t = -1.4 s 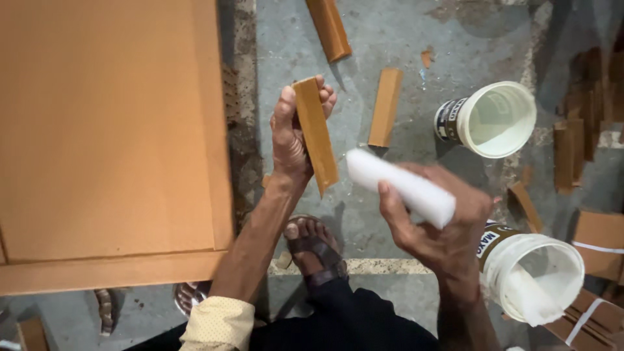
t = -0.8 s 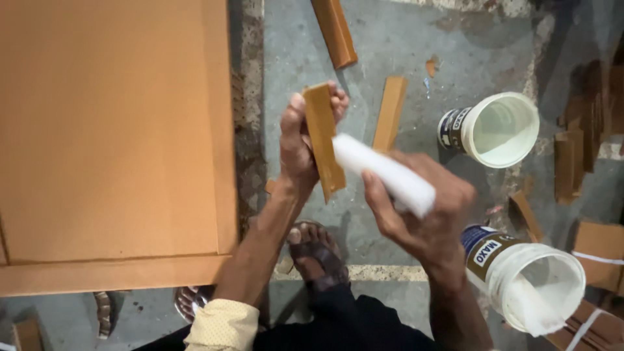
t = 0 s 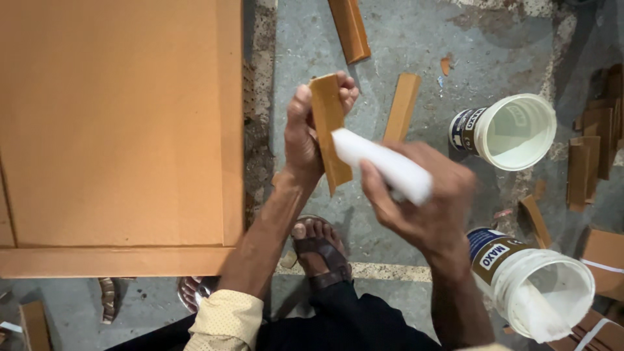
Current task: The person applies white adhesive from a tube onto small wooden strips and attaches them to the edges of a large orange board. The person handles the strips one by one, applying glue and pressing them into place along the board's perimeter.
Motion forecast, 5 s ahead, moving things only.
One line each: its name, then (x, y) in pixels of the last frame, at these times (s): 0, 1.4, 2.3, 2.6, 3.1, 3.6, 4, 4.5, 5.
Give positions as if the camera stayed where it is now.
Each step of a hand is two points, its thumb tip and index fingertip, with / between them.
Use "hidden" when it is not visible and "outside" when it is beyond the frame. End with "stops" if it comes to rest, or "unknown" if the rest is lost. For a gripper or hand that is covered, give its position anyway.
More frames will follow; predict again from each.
white foam applicator: (382, 165) (368, 190) (402, 209) (384, 162) (380, 114) (378, 116) (361, 194) (387, 158) (389, 203)
short brown angled strip: (331, 133) (310, 126) (322, 140) (340, 148) (345, 157) (340, 157) (329, 146) (329, 143) (312, 133)
left hand: (300, 89)/(336, 82) (281, 87)/(318, 70) (296, 98)/(326, 88) (317, 104)/(351, 94) (334, 113)/(357, 125) (327, 107)/(356, 119) (312, 108)/(342, 103) (299, 102)/(333, 91) (282, 93)/(323, 86)
right hand: (367, 166)/(378, 145) (357, 194)/(365, 178) (386, 208)/(395, 189) (369, 158)/(380, 144) (365, 105)/(377, 88) (367, 113)/(379, 99) (352, 197)/(357, 186) (375, 161)/(390, 141) (373, 205)/(381, 187)

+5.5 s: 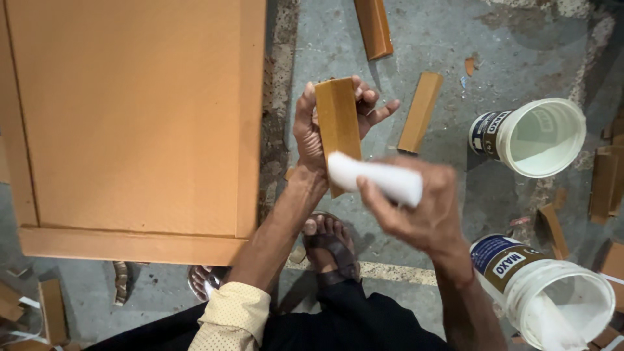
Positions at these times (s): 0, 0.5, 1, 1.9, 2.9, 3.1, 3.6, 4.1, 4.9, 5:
white foam applicator: (375, 178) (447, 202) (605, 172) (533, 141) (601, 195) (594, 185) (489, 206) (506, 182) (497, 203) (561, 188)
short brown angled strip: hidden (377, 115) (464, 144) stops
short brown angled strip: (420, 112) (420, 112) (420, 112) (415, 121) (454, 149) (470, 161) (478, 163) (465, 165) (468, 163) (466, 160)
left hand: (304, 87)/(352, 93) (325, 82)/(337, 73) (417, 161)/(444, 130) (405, 156)/(414, 140) (414, 147)/(443, 165) (424, 161)/(462, 165) (415, 175)/(458, 177) (402, 175)/(449, 176) (426, 195)/(446, 154) (429, 195)/(441, 153)
right hand: (361, 177)/(364, 163) (438, 199)/(443, 192) (589, 167)/(602, 165) (536, 146)/(540, 133) (609, 190)/(595, 198) (598, 189)/(592, 189) (486, 203)/(489, 193) (495, 184)/(503, 176) (489, 196)/(502, 184) (537, 180)/(554, 173)

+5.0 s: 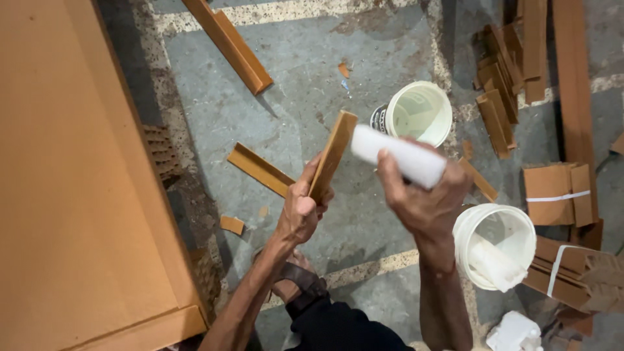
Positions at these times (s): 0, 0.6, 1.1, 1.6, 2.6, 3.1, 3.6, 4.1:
white foam applicator: (398, 155) (391, 140) (375, 172) (352, 191) (325, 202) (322, 166) (322, 215) (312, 226)
short brown angled strip: (332, 157) (327, 157) (329, 162) (324, 162) (300, 162) (291, 170) (278, 165) (268, 166)
left hand: (307, 202)/(325, 155) (305, 203)/(321, 154) (303, 209)/(324, 157) (300, 207)/(319, 156) (282, 160)/(309, 144) (273, 159)/(301, 142) (263, 158)/(284, 138) (254, 158)/(272, 139)
right hand: (381, 155)/(387, 146) (376, 142)/(384, 132) (363, 171)/(367, 159) (344, 187)/(349, 178) (315, 208)/(318, 196) (310, 169)/(314, 154) (311, 217)/(314, 203) (306, 229)/(308, 217)

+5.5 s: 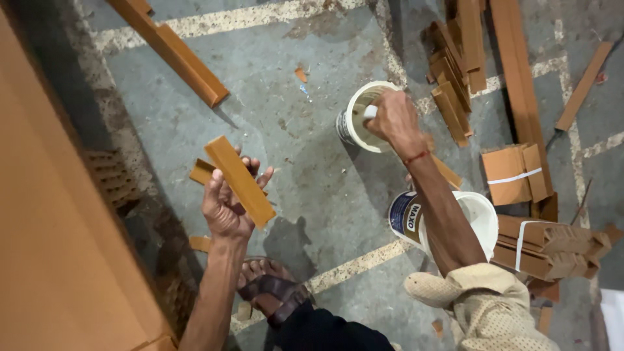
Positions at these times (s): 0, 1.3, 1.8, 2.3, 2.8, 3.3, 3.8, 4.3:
white foam applicator: (371, 112) (397, 155) (275, 216) (262, 197) (275, 227) (280, 213) (248, 155) (275, 222)
short brown angled strip: (240, 181) (234, 174) (222, 173) (224, 173) (206, 174) (203, 179) (215, 182) (199, 181)
left hand: (218, 174)/(237, 149) (203, 168)/(235, 145) (202, 172)/(226, 146) (204, 173)/(228, 145) (180, 172)/(202, 151) (172, 178)/(206, 141) (176, 173)/(216, 140) (171, 181)/(202, 145)
right hand: (368, 119)/(371, 107) (396, 151)/(390, 153) (266, 222)/(269, 204) (247, 203)/(252, 180) (269, 234)/(268, 220) (273, 219)/(274, 208) (239, 164)/(249, 148) (267, 235)/(264, 222)

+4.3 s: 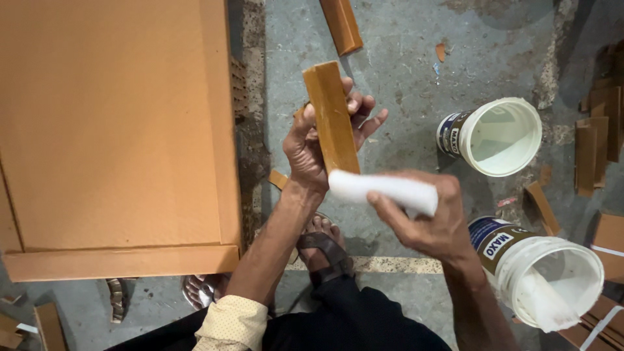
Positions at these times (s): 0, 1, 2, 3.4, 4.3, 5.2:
white foam applicator: (383, 191) (416, 167) (385, 206) (400, 173) (395, 184) (389, 212)
short brown angled strip: (331, 122) (339, 123) (343, 132) (357, 142) (357, 142) (339, 123)
left hand: (310, 112)/(347, 88) (317, 112)/(358, 84) (322, 117)/(364, 91) (337, 131)/(374, 109) (336, 129)/(377, 108) (314, 103)/(353, 81)
right hand: (372, 200)/(371, 186) (402, 180)/(406, 166) (376, 211)/(379, 207) (385, 180)/(387, 166) (384, 191)/(382, 179) (378, 217)/(376, 201)

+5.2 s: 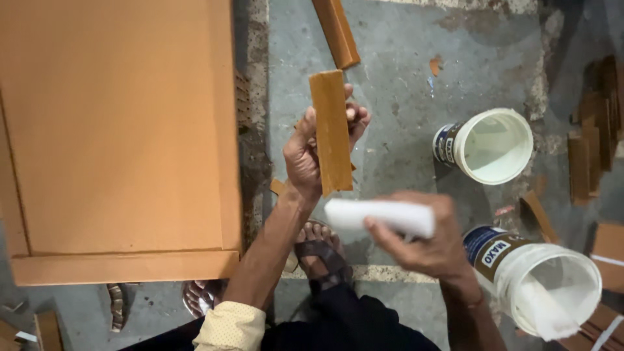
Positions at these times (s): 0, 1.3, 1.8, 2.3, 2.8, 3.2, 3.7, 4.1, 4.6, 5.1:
white foam applicator: (379, 215) (387, 183) (474, 215) (487, 215) (457, 187) stops
short brown angled strip: (331, 132) (331, 128) (326, 124) (350, 127) (354, 138) (363, 140) (372, 143) (352, 135) (351, 149) (344, 156)
left hand: (307, 112)/(345, 91) (312, 110)/(340, 83) (302, 106)/(331, 91) (335, 115)/(355, 101) (342, 130)/(360, 117) (352, 132)/(370, 118) (365, 144)/(379, 128) (359, 137)/(367, 137) (347, 122)/(358, 129) (324, 115)/(335, 120)
right hand: (371, 221)/(369, 206) (372, 186)/(381, 168) (470, 214)/(487, 198) (475, 230)/(481, 211) (446, 192)/(456, 184) (405, 222)/(429, 200) (362, 165)/(380, 144) (367, 156)/(370, 151) (354, 164)/(360, 154) (359, 175)/(363, 170)

